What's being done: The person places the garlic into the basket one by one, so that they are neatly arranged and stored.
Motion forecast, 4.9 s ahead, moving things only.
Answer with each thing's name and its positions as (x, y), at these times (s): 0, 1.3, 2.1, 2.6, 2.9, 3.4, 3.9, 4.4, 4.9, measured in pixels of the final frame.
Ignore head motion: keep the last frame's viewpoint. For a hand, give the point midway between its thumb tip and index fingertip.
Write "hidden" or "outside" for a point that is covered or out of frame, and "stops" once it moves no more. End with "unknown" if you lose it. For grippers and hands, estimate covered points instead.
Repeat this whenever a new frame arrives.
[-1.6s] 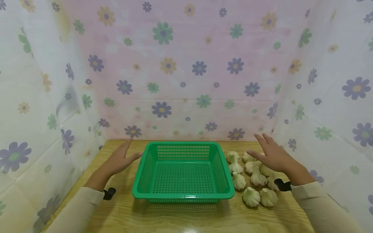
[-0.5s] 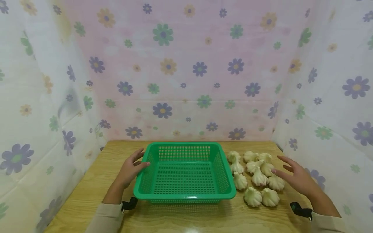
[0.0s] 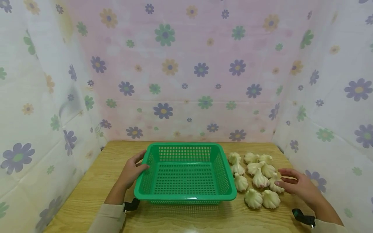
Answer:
white garlic bulb: (277, 185) (278, 183) (278, 173) (264, 160) (253, 158) (237, 154) (224, 150) (208, 148) (191, 151)
right hand: (282, 176) (284, 182) (284, 172) (272, 160) (260, 156) (243, 152) (228, 150) (212, 148) (194, 153)

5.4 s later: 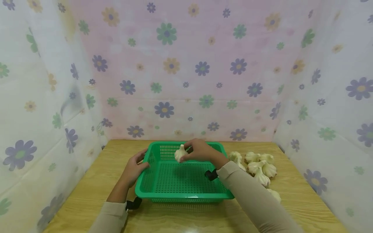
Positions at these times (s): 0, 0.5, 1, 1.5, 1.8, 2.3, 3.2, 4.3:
white garlic bulb: (181, 155) (173, 159) (169, 162) (166, 164) (164, 164) stops
right hand: (183, 156) (175, 161) (171, 163) (169, 163) (167, 163) (167, 165) (168, 157) (192, 139)

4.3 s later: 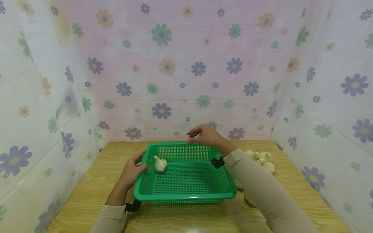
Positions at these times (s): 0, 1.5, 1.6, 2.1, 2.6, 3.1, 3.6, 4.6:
right hand: (190, 140) (245, 146) (248, 147) (258, 160) (270, 172) (276, 178) (276, 184) (275, 189)

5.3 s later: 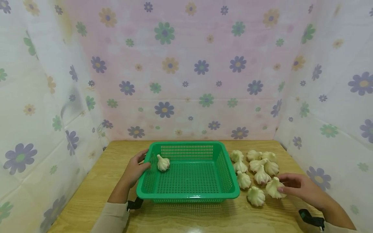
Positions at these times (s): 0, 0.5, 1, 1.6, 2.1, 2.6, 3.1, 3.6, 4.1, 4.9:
white garlic bulb: (275, 188) (264, 175) (249, 159) (229, 150) (211, 149) (197, 149) (188, 152) (183, 156) (181, 159) (178, 161)
right hand: (282, 182) (273, 168) (255, 155) (235, 146) (215, 145) (200, 146) (192, 149) (186, 153) (184, 156) (182, 158)

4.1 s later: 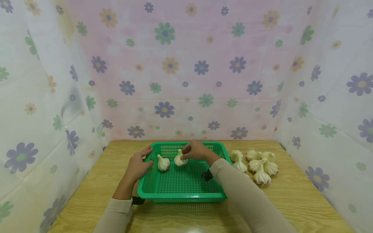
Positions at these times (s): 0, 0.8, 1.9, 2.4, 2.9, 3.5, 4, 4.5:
right hand: (183, 155) (182, 158) (180, 161) (181, 161) (181, 159) (183, 154) (194, 151) (210, 151)

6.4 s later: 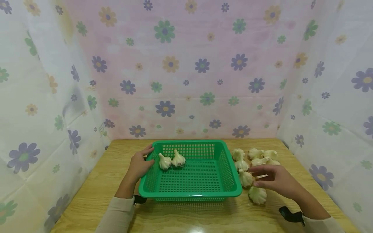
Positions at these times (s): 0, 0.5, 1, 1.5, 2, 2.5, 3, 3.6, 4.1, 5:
white garlic bulb: (258, 195) (258, 195) (257, 192) (257, 192) (257, 192) (258, 191) (258, 188) (257, 181) (253, 173) (244, 160)
right hand: (257, 176) (262, 183) (263, 187) (262, 188) (262, 190) (263, 189) (264, 186) (264, 178) (260, 173) (249, 159)

